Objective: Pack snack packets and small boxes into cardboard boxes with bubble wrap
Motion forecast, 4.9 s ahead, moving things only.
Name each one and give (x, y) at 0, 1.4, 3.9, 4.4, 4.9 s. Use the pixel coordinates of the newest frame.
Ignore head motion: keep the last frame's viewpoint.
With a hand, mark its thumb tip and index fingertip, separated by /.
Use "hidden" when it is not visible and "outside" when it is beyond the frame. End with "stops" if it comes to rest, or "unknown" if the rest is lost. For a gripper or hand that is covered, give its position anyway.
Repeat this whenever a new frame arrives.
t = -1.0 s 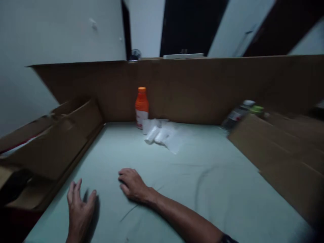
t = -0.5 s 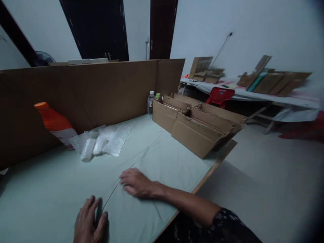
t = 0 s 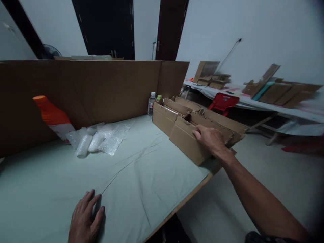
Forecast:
open cardboard box with red snack packets: (198, 137) (120, 174) (103, 184) stops
left hand: (100, 207)/(99, 196) (90, 212)/(92, 200) (69, 216)/(72, 218) (74, 217)/(70, 224) (76, 213)/(73, 221)

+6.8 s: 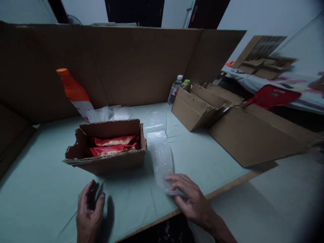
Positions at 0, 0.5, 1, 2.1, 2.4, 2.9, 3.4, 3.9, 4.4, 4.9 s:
long bubble wrap strip: (162, 162) (158, 175) (158, 179) (156, 179) (155, 180) (156, 180) (156, 178) (155, 177) (155, 177) (155, 181)
left hand: (103, 192)/(93, 181) (149, 219)/(155, 197) (146, 198)/(143, 183) (145, 193)/(147, 180) (146, 202)/(147, 187) (148, 202)/(152, 193) (149, 190)/(151, 182) (150, 188)/(152, 180) (148, 193)/(147, 179) (150, 197)/(152, 186)
right hand: (177, 193)/(173, 195) (159, 210)/(158, 212) (168, 200)/(165, 195) (164, 201)/(158, 193) (164, 200)/(157, 193) (167, 200)/(162, 192) (167, 198)/(163, 183) (165, 194)/(159, 183) (165, 192)/(159, 185) (162, 194)/(158, 189)

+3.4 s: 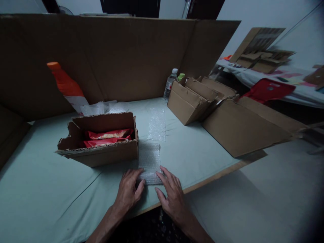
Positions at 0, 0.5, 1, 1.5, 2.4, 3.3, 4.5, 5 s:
long bubble wrap strip: (149, 167) (148, 167) (148, 167) (148, 170) (148, 169) (149, 167) (144, 179) (143, 181)
left hand: (143, 179)/(145, 172) (144, 177)/(146, 170) (142, 182)/(141, 169) (144, 185)/(146, 175) (142, 184)/(145, 176) (142, 172)/(143, 165) (141, 179)/(140, 169) (138, 183)/(137, 175)
right hand: (160, 185)/(156, 172) (159, 183)/(152, 173) (159, 181)/(152, 175) (155, 182)/(151, 178) (155, 182)/(151, 178) (157, 182)/(152, 173) (151, 185)/(147, 177) (150, 180)/(146, 174)

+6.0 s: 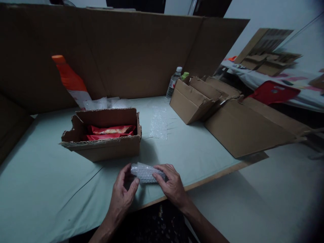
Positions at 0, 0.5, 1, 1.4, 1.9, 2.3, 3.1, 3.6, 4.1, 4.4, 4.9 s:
long bubble wrap strip: (147, 174) (154, 169) (140, 181) (139, 181) (140, 181) (139, 180) (139, 182) (139, 182) (138, 182) stops
left hand: (136, 177)/(129, 165) (138, 180)/(135, 173) (140, 182)/(138, 171) (140, 182)/(136, 166) (143, 182)/(138, 171) (143, 182)/(139, 176) (130, 172)/(125, 160) (129, 174)/(130, 168) (124, 174)/(125, 169) (126, 176)/(128, 170) (130, 177)/(132, 171)
right hand: (154, 172)/(153, 169) (162, 169)/(160, 167) (148, 183)/(146, 181) (148, 184)/(145, 182) (146, 189)/(144, 174) (145, 189)/(142, 177) (145, 188)/(141, 182) stops

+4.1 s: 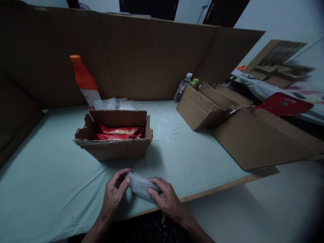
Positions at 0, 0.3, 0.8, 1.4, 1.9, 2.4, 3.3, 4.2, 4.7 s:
long bubble wrap strip: (143, 186) (142, 187) (143, 188) (142, 187) (142, 189) (141, 188) (137, 182) (132, 129) (120, 137)
left hand: (130, 176)/(130, 172) (133, 179)/(135, 173) (137, 180)/(138, 174) (132, 177)/(132, 173) (132, 179)/(132, 174) (132, 178)/(132, 174) (126, 179)/(127, 172) (97, 151)/(95, 136) (89, 161)/(92, 144)
right hand: (149, 189)/(145, 185) (150, 189)/(145, 184) (150, 191)/(146, 186) (148, 188)/(144, 184) (149, 189)/(145, 186) (149, 188)/(145, 186) (146, 180)/(142, 178) (146, 130)/(141, 127) (129, 134)/(132, 137)

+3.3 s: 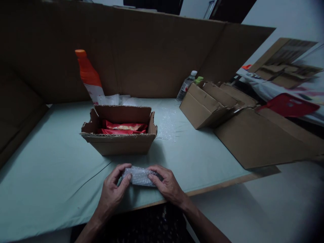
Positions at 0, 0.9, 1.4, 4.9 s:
open cardboard box with red snack packets: (122, 131) (122, 131) (125, 136) (124, 146)
long bubble wrap strip: (140, 176) (138, 124) (125, 133) (126, 154)
left hand: (129, 173)/(130, 167) (103, 145)/(102, 130) (94, 154)/(98, 138) (108, 163)/(101, 161)
right hand: (150, 174)/(145, 173) (152, 126)/(147, 123) (134, 129)/(137, 132) (198, 138)/(197, 129)

